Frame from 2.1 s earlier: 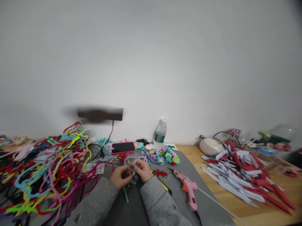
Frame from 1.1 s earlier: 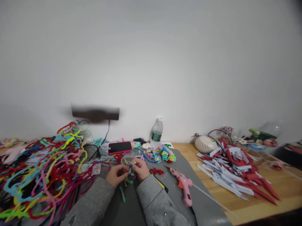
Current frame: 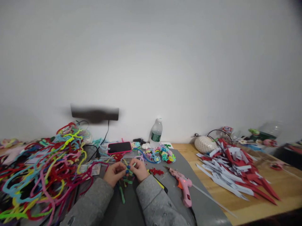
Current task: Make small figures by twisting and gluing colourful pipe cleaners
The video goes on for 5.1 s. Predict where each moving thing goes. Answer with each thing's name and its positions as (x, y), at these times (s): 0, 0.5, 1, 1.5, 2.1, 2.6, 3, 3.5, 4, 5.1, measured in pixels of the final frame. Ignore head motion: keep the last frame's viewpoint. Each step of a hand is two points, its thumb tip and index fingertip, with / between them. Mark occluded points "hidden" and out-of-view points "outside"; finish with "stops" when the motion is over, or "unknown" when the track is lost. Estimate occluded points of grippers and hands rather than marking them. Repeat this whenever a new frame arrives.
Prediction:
left hand: (129, 170)/(126, 171) (127, 168)/(126, 167) (124, 165)/(123, 165) (127, 172)/(127, 171) (127, 169)/(126, 170) (127, 169)/(126, 170) (127, 167)/(126, 168) (127, 167)/(126, 168) (126, 168)/(126, 168) (125, 168)/(126, 168)
right hand: (127, 167)/(131, 168) (127, 166)/(130, 167) (129, 163)/(129, 164) (128, 165)/(130, 166) (130, 163)/(130, 164) (128, 166)/(128, 164) (130, 163)/(129, 163) stops

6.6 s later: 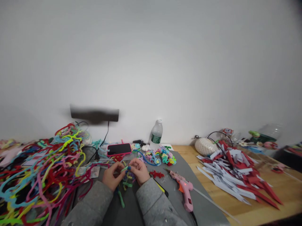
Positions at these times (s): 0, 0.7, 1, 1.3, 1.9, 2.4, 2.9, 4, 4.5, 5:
multicoloured pipe cleaner figure: (127, 169) (127, 170) (127, 170) (127, 170) (127, 169) (126, 170) (126, 170) (126, 171) (120, 169) (121, 169)
left hand: (125, 170)/(124, 171) (124, 169)/(125, 168) (123, 169)/(125, 168) (123, 169)/(125, 169) (124, 169)/(125, 169) (123, 169)/(124, 169) (125, 169)/(123, 171) (126, 170)/(125, 168) (117, 163)/(115, 162) (119, 164)/(115, 163)
right hand: (128, 167)/(130, 165) (128, 166)/(128, 164) (128, 167)/(127, 165) (127, 168)/(126, 165) (128, 167)/(128, 166) (127, 168)/(127, 167) (128, 167)/(127, 168) (127, 170)/(129, 168) (123, 177)/(125, 181) (129, 186)/(125, 182)

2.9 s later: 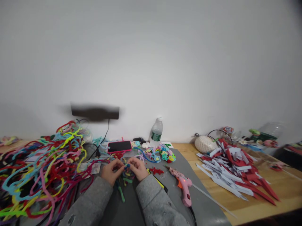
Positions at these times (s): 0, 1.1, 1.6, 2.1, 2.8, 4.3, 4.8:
multicoloured pipe cleaner figure: (126, 166) (126, 167) (120, 166) (121, 166) stops
long green pipe cleaner piece: (122, 195) (122, 195) (122, 195) (122, 195) (122, 195) (121, 197) (124, 161)
short green pipe cleaner piece: (128, 181) (128, 181) (127, 180) (126, 179) (127, 157) hidden hidden
left hand: (125, 166)/(123, 168) (126, 166)/(125, 165) (117, 160)/(116, 159) (119, 161)/(116, 160) (121, 161)/(121, 159) stops
right hand: (128, 164)/(127, 165) (128, 166)/(129, 165) (123, 174)/(125, 177) (129, 182)/(125, 179) (129, 158)/(130, 153) (124, 200)/(124, 200) (126, 161)/(128, 162)

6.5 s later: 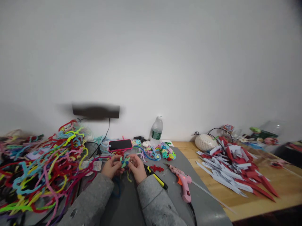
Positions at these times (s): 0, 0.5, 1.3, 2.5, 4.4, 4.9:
pink hot glue gun: (184, 180) (184, 180) (184, 180) (184, 180) (188, 171) (152, 169)
left hand: (123, 161)/(121, 158) (127, 166)/(128, 165) (124, 161)/(123, 160) stops
right hand: (127, 162)/(128, 158) (131, 158)/(132, 158) (127, 161)/(127, 161) (127, 162)/(128, 162) (181, 176)/(182, 173) (147, 176)/(141, 175)

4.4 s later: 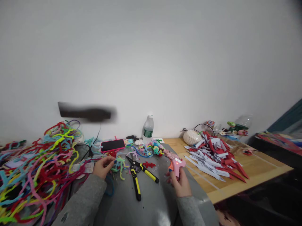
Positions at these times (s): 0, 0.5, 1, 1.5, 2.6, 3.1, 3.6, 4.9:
pink hot glue gun: (176, 164) (143, 165) (138, 170) stops
right hand: (169, 169)/(171, 166) (139, 172)/(133, 172) (135, 177)/(130, 177) (133, 178)/(129, 178) (132, 179)/(130, 174) (132, 179)/(129, 176) (133, 180)/(130, 176) (132, 179)/(129, 179)

